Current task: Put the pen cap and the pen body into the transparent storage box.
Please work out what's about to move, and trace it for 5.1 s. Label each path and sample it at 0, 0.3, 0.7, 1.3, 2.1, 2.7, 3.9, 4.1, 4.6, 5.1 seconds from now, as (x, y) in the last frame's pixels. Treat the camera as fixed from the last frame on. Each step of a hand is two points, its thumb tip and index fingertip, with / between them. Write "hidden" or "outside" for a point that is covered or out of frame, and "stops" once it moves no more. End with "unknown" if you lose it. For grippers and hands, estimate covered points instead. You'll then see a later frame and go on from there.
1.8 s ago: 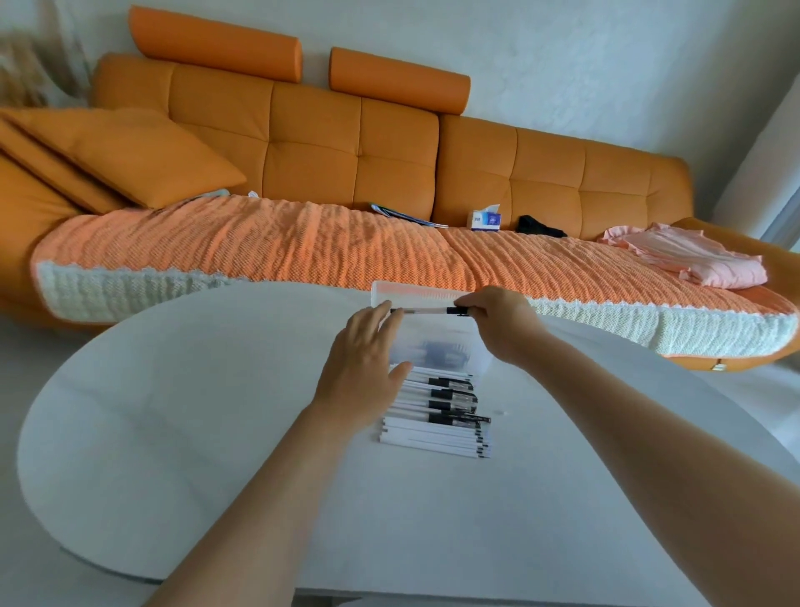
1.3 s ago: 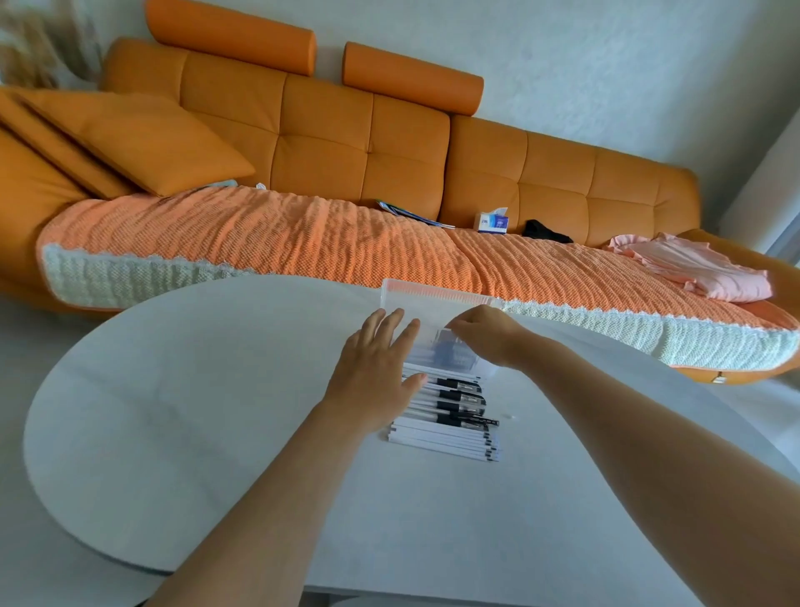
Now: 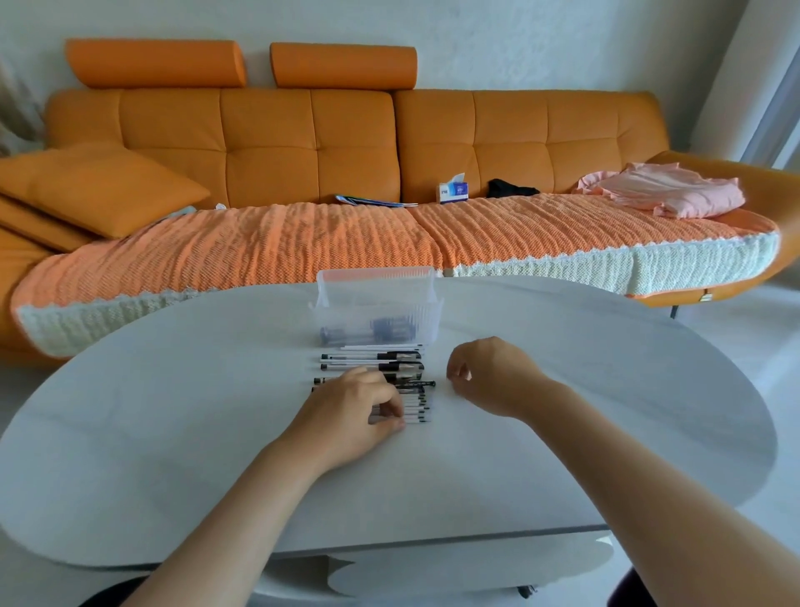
thin white pen refill: (385, 419) (389, 419) (401, 394) (396, 387) (399, 391) (387, 418) hidden hidden hidden hidden
left hand: (405, 419)/(399, 411) (406, 422)/(399, 415) (399, 395)/(394, 396) (390, 387)/(397, 389) (394, 391)/(403, 392) (405, 417)/(404, 417) (387, 390)/(387, 381) (398, 398)/(395, 385) (399, 395)/(405, 386) (389, 385)/(391, 377)
right hand: (458, 373)/(449, 380) (451, 388)/(441, 383) (439, 394)/(433, 386) (423, 383)/(419, 382) (414, 386)/(425, 396) (438, 372)/(430, 371) (420, 377)/(411, 368) (408, 381)/(407, 392) (413, 383)/(415, 402) (417, 373)/(418, 378)

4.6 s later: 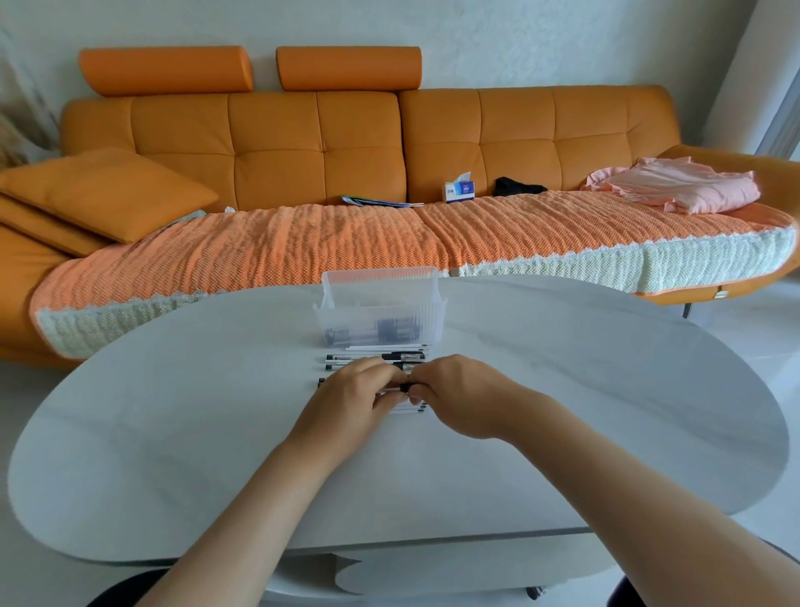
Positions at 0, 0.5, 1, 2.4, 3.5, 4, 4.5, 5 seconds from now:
clear pen body with black grip: (385, 388) (380, 379) (377, 381) (384, 391) (336, 381) (361, 384) (363, 401) (371, 395)
clear pen cap with black clip: hidden (426, 376) (452, 389) hidden hidden hidden (450, 391) (450, 391)
silver pen tip cone: hidden hidden hidden (410, 388) (438, 381) (431, 384) hidden hidden
left hand: (402, 395)/(408, 386) (391, 384)/(394, 377) (386, 382)/(392, 373) (399, 386)/(397, 387) (347, 386)/(347, 385) (383, 394)/(382, 384) (384, 407)/(381, 402) (392, 408)/(395, 388)
right hand: (415, 383)/(418, 402) (419, 373)/(421, 378) (445, 387)/(439, 379) (414, 386)/(419, 391) (440, 377)/(439, 385) (432, 381)/(432, 388) (456, 367)/(451, 359) (452, 372)/(449, 371)

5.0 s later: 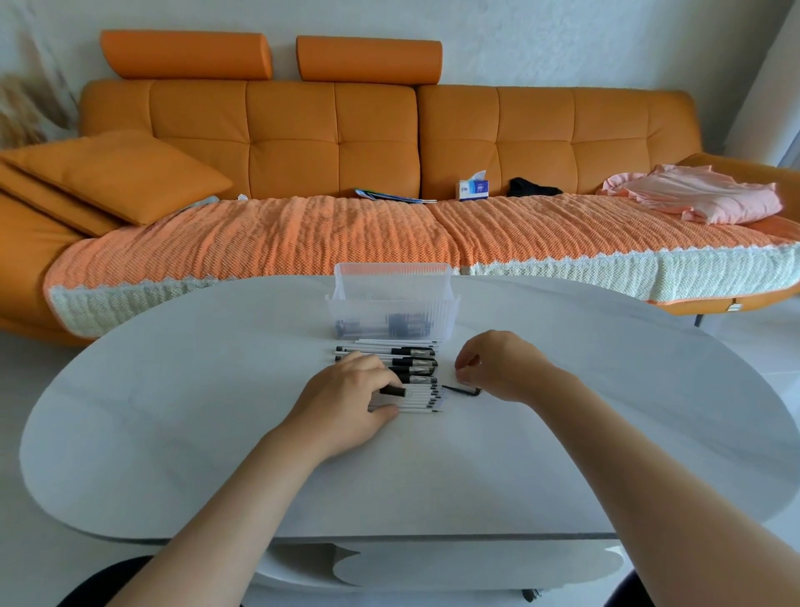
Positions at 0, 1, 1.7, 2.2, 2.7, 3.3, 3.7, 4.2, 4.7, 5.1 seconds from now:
clear pen body with black grip: (380, 389) (367, 366) (363, 369) (354, 363) (344, 363) (357, 374) (369, 381) (374, 383) (391, 374) (391, 384)
thin white pen refill: hidden hidden (406, 363) (412, 357) (407, 354) (409, 363) (405, 376) (409, 380) hidden hidden
left hand: (400, 403)/(404, 384) (381, 369)/(383, 361) (372, 369)/(379, 366) (373, 358)/(377, 358) (362, 358)/(370, 349) (379, 369)/(390, 361) (392, 378)/(397, 364) (406, 381)/(406, 377) (421, 377)/(421, 379) (418, 377)/(418, 378)
right hand: (461, 370)/(459, 369) (449, 336)/(449, 346) (430, 362)/(418, 358) (463, 344)/(446, 353) (460, 345)/(444, 355) (439, 360)/(429, 348) (424, 371)/(417, 373) (419, 377)/(418, 381) (439, 371)/(438, 392) (447, 389)/(447, 391)

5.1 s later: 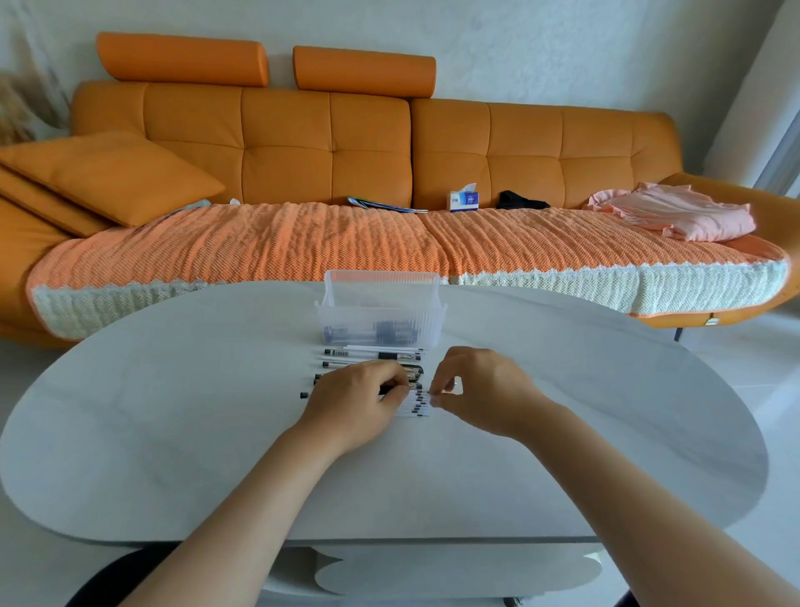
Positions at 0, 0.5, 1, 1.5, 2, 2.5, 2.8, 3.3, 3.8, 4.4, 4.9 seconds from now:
clear pen cap with black clip: (445, 396) (445, 396) (445, 396) (445, 396) (445, 396) (445, 396) (445, 396) (445, 396) (445, 396) (446, 381) (437, 377)
silver pen tip cone: (449, 381) (449, 381) (447, 382) (420, 381) (406, 388) (410, 381) (413, 383) (418, 383) (414, 377) stops
left hand: (404, 383)/(404, 384) (406, 386)/(409, 382) (402, 384)/(406, 380) (400, 384)/(403, 381) (402, 392)/(409, 379) (399, 383)/(400, 381) (403, 388)/(405, 383) (405, 385)/(411, 381) (397, 381)/(403, 373) stops
right hand: (433, 395)/(432, 396) (459, 372)/(447, 372) (450, 377)/(442, 379) (425, 385)/(419, 380) (408, 388)/(405, 383) (409, 375)/(414, 386) (414, 385)/(417, 385) (418, 382)/(421, 389) (442, 364)/(438, 360) (441, 380)/(438, 376) (430, 380)/(426, 375)

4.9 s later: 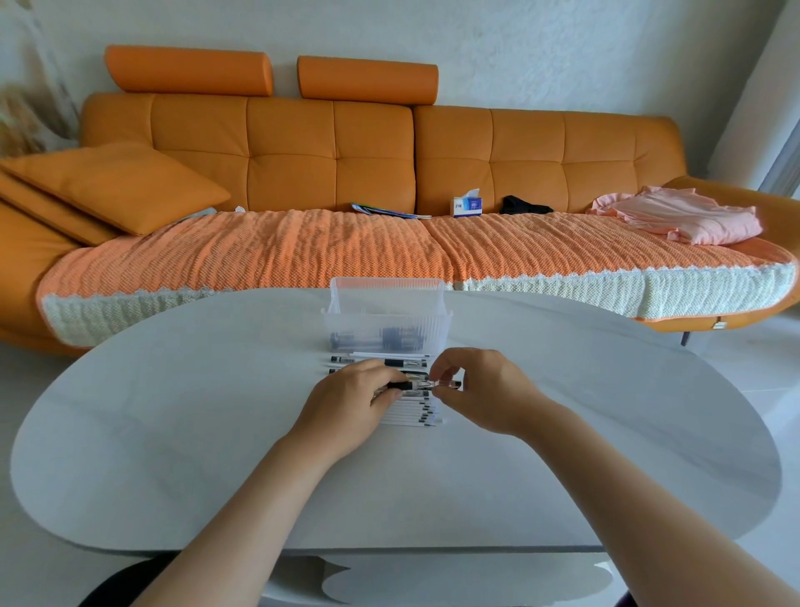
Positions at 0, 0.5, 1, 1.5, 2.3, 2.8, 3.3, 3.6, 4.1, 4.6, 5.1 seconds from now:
clear pen body with black grip: (388, 387) (396, 388) (387, 385) (382, 359) (383, 329) hidden hidden hidden hidden hidden hidden
clear pen cap with black clip: (444, 384) (433, 388) (421, 387) (420, 361) hidden hidden hidden hidden hidden hidden hidden
thin white pen refill: hidden hidden hidden hidden hidden hidden (389, 424) (393, 429) (400, 400) stops
left hand: (399, 386)/(409, 378) (400, 385)/(413, 381) (398, 387)/(405, 378) (368, 364)/(371, 343) (356, 348)/(350, 302) (374, 352)/(378, 321) (401, 416)/(401, 412) (408, 421)/(403, 417) (396, 400)/(396, 401) (393, 396)/(402, 393) (395, 395)/(402, 394)
right hand: (437, 387)/(433, 383) (424, 384)/(425, 389) (417, 384)/(425, 406) (417, 361)/(401, 354) (393, 307)/(390, 325) (420, 316)/(400, 317) (448, 413)/(443, 406) (441, 416)/(444, 416) (449, 414)/(452, 420) (432, 394)/(430, 398) (422, 396)/(420, 401)

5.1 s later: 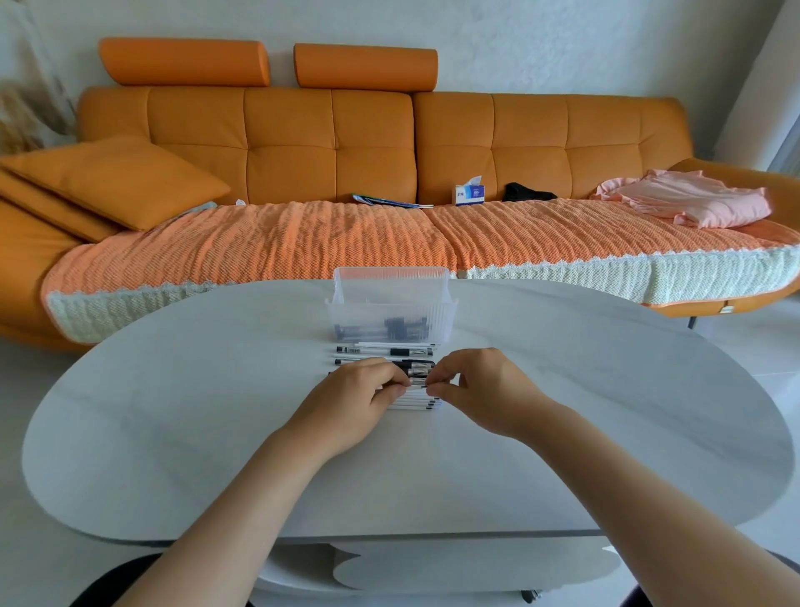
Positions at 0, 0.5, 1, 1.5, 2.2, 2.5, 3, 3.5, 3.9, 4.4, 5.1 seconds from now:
thin white pen refill: (408, 386) (414, 393) (394, 415) hidden hidden hidden hidden hidden hidden hidden hidden
clear pen cap with black clip: (422, 374) (422, 374) (422, 374) (424, 377) (451, 371) (427, 365) (432, 374) (421, 374) (425, 378) (458, 368) hidden
left hand: (402, 384)/(409, 383) (406, 393)/(411, 396) (411, 413)/(413, 408) (406, 406)/(404, 379) (408, 397)/(403, 374) (402, 367)/(401, 348) (408, 378)/(411, 372) (401, 376)/(405, 374) (407, 380)/(407, 381) (398, 373)/(398, 362) (396, 372)/(402, 366)
right hand: (429, 384)/(427, 390) (432, 390)/(437, 407) (432, 371)/(425, 375) (434, 370)/(427, 373) (466, 359)/(458, 365) (452, 354)/(444, 356) (426, 372)/(427, 381) (422, 372)/(429, 387) (429, 376)/(432, 393) (461, 364)/(446, 369) (453, 367)/(448, 351)

